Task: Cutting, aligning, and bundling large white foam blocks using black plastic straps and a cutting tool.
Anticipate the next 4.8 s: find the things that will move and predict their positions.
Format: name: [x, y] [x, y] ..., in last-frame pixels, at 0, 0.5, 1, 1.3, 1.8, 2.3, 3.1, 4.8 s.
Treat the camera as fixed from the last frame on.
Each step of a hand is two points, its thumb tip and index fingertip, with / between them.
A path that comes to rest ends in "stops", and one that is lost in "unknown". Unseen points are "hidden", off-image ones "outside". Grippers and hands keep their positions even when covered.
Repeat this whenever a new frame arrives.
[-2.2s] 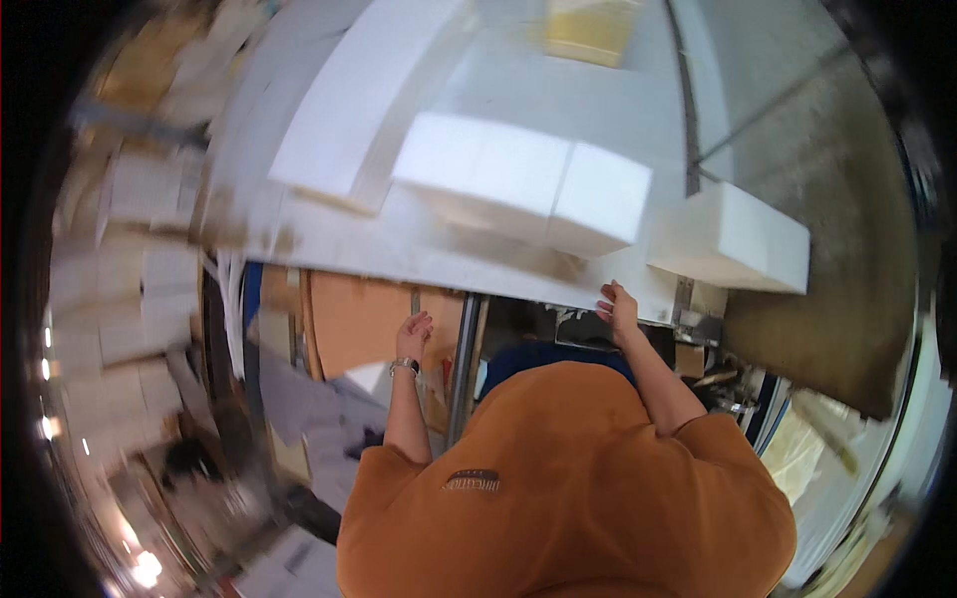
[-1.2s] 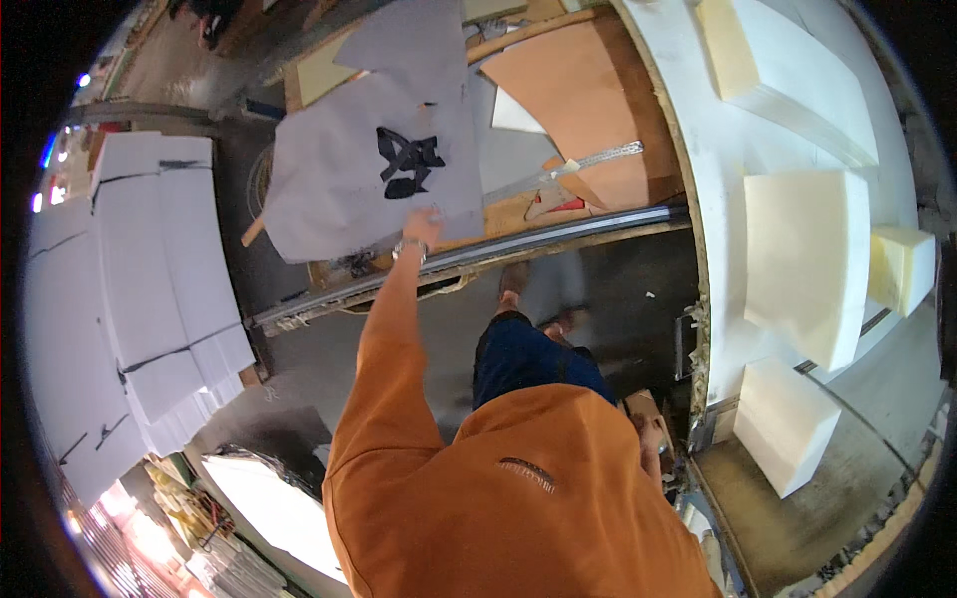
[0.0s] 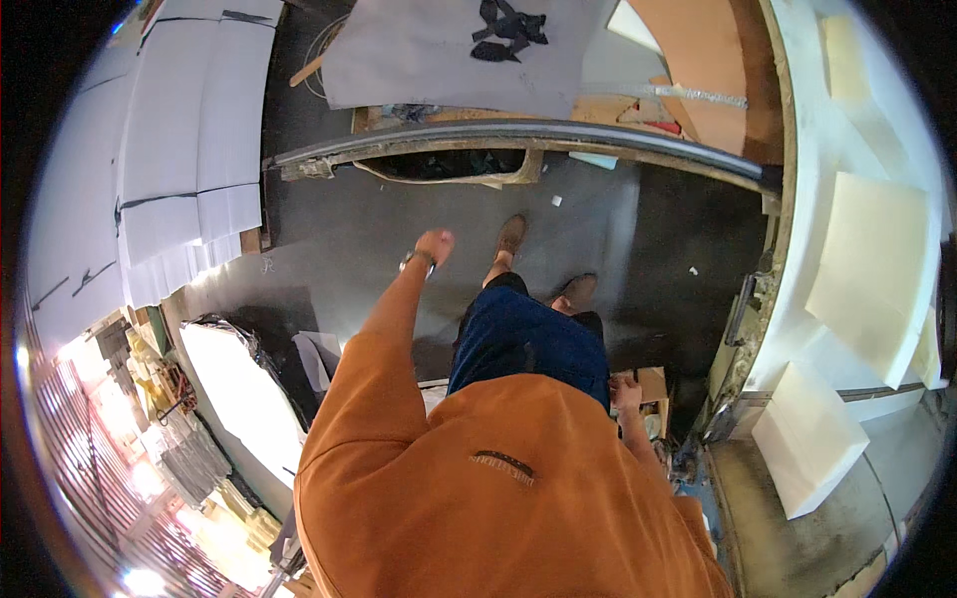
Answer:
long black strap: hidden hidden [485, 192] [510, 273] [559, 399] [588, 537] [558, 555] hidden
left hand: [452, 240]/[448, 241] [452, 155]/[445, 145] [487, 192]/[487, 193] [536, 342]/[542, 333] [517, 442]/[508, 441] [532, 321]/[547, 246] [331, 156]/[345, 169] unknown
right hand: [618, 374]/[614, 377] [579, 377]/[575, 387] [590, 392]/[588, 399] [559, 324]/[541, 334] [650, 307]/[614, 301] outside outside unknown

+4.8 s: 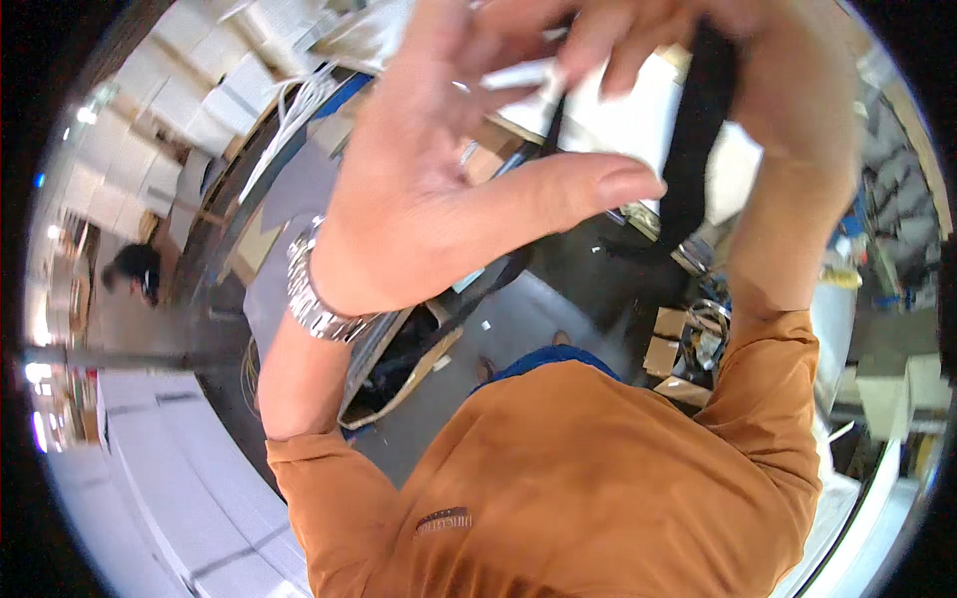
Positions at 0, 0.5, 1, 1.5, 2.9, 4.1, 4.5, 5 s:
white foam block stack: [621, 120] [621, 120] [621, 120] [621, 120] [620, 84] [645, 42] [642, 54] [641, 55]
long black strap: [695, 135] [689, 61] [628, 47] [619, 41] [645, 140] [625, 57] [638, 51] [637, 50]
left hand: [643, 171]/outside outside/[482, 1] outside [532, 4]/[528, 9] [564, 109]/[564, 122] [636, 43]/[628, 44] [646, 36]/[642, 41] [648, 40]/[644, 43]

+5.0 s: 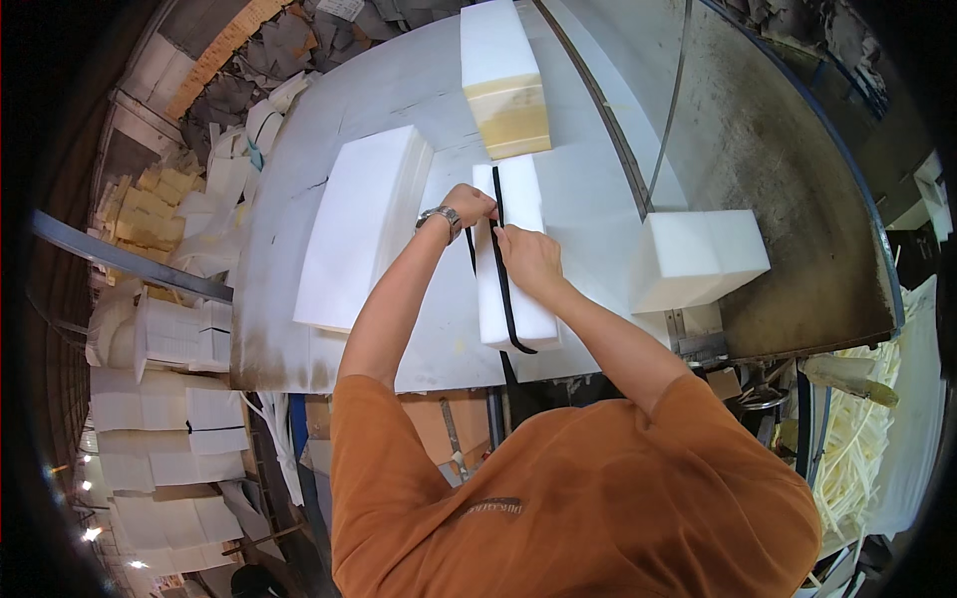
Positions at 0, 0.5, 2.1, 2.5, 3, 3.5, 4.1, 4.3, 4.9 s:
long black strap: [499, 247] [493, 238] [515, 235] [510, 224] [501, 216] [503, 214] [494, 241] [498, 234] [508, 238]
left hand: [493, 203]/[493, 209] [496, 205]/[487, 210] [494, 187]/[499, 190] [512, 210]/[518, 204] [500, 183]/[512, 193] [504, 181]/[515, 192] [490, 195]/[500, 205] [498, 199]/[506, 209] [506, 214]/[505, 207]
right hand: [498, 233]/[508, 247] [496, 230]/[505, 243] [506, 230]/[515, 243] [507, 186]/[516, 200] [492, 233]/[494, 239] [488, 235]/[485, 242] [508, 208]/[506, 211] [519, 208]/[522, 215] [506, 191]/[506, 192]

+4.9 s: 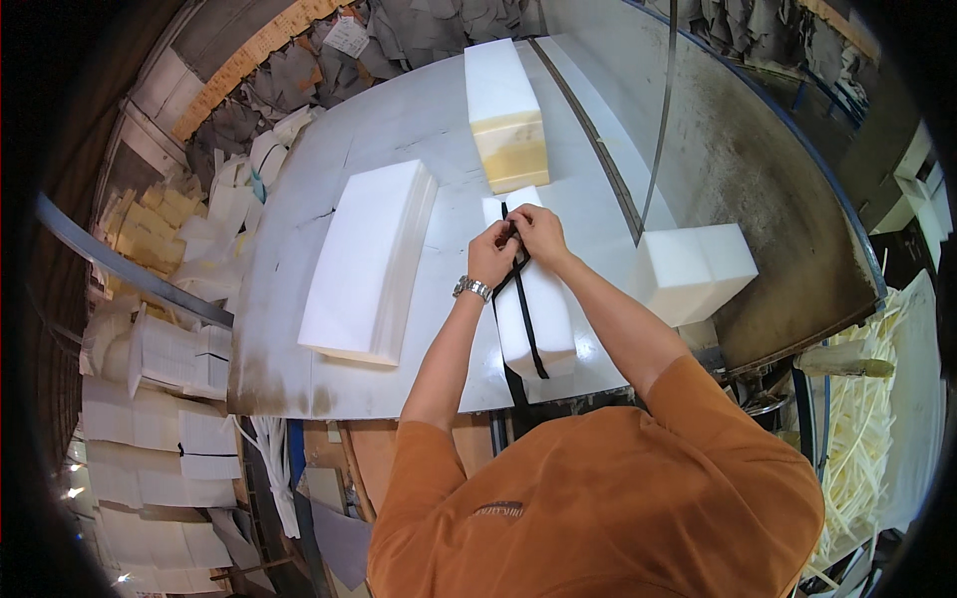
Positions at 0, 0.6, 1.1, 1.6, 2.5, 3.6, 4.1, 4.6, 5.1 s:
white foam block stack: [531, 284] [536, 287] [574, 258] [529, 285] stops
long black strap: [516, 257] [518, 255] [561, 227] [506, 250] [506, 250] [506, 250] [506, 254] [503, 231] [490, 263]
long knife with yellowish handle: [858, 366] [858, 366] [858, 366] [858, 366] [888, 311] [622, 296] [589, 318] [518, 232] [882, 284]
left hand: [514, 236]/[512, 231] [512, 243]/[505, 243] [561, 218]/[553, 223] [445, 330]/[441, 319] [501, 348]/[491, 331] [507, 327]/[509, 323] [463, 290]/[465, 286] [520, 237]/[518, 236] [496, 271]/[495, 239]
right hand: [514, 216]/[513, 217] [512, 211]/[513, 216] [589, 175]/[584, 173] [801, 374]/[793, 356] [890, 331]/[906, 326] [629, 321]/[624, 320] [609, 338]/[611, 338] [542, 261]/[548, 256] [881, 323]/[873, 308]

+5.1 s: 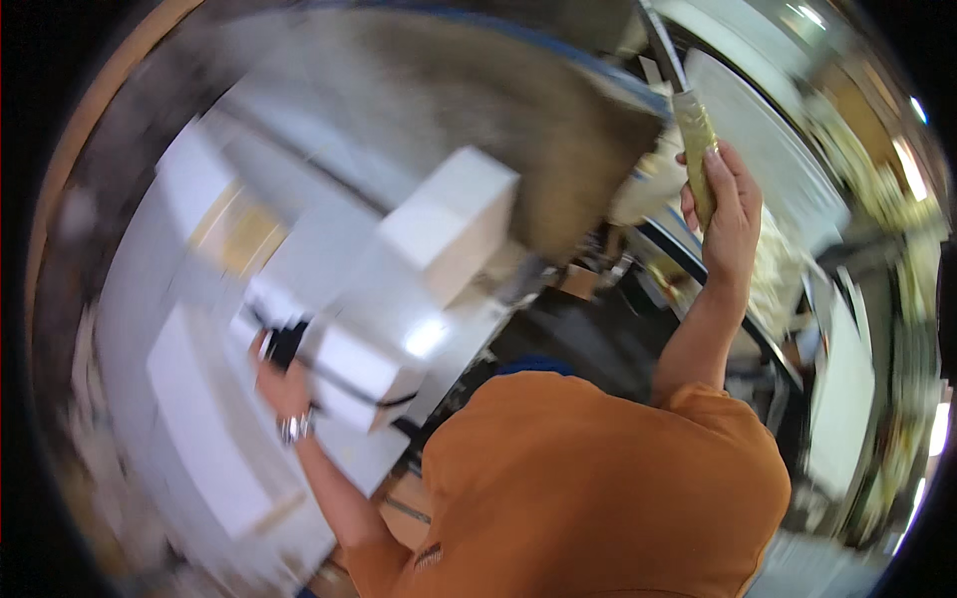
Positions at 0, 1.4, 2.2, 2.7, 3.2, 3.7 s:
white foam block stack: [329, 359] [329, 359] [349, 332] [277, 443] [236, 481] [236, 481]
long black strap: [290, 344] [332, 291] [322, 304] [229, 454] [185, 483] [185, 483]
black strap offcut: hidden [365, 457] [351, 396] [352, 470] [374, 455] [387, 368]
long knife with yellowish handle: [686, 108] hidden [698, 182] stops
long white foam block: [221, 426] [211, 415] [177, 350] stops
left hand: [292, 359]/[270, 331] [259, 480]/[283, 468] [279, 324]/[292, 320] [307, 497]/[299, 493] [376, 447]/[388, 440] [384, 343]/[404, 348]
right hand: [712, 153]/[692, 141] [688, 154]/[663, 142] [404, 384]/[413, 364] [313, 415]/[330, 385] [573, 296]/[582, 302] [621, 259]/[624, 273]

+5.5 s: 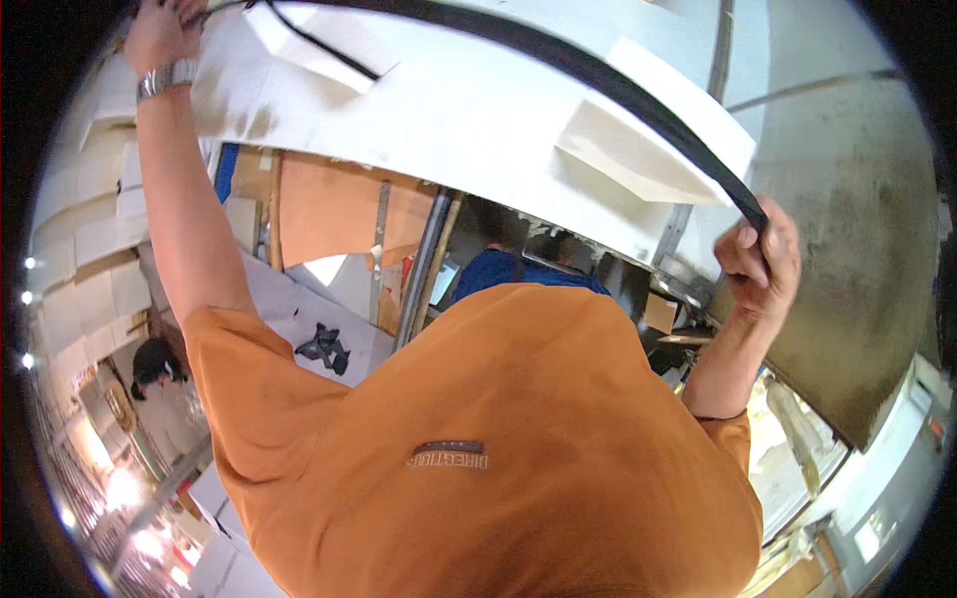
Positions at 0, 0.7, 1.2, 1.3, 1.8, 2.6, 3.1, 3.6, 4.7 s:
black strap offcut: [538, 45] [477, 177] [506, 250] [532, 262] [486, 327] [393, 350] [415, 366] [447, 360] [448, 417]
crumpled black strap: [323, 348] [323, 348] [323, 348] [323, 348] [323, 348] [355, 348] [375, 339] [409, 338] [396, 354]
right hand: [764, 223]/[740, 225] [616, 257]/[621, 266] [532, 248]/[547, 261] [516, 236]/[533, 251] [499, 337]/[493, 335] [385, 331]/[387, 341] [396, 377]/[419, 385] [424, 374]/[437, 372] [428, 382]/[437, 398]

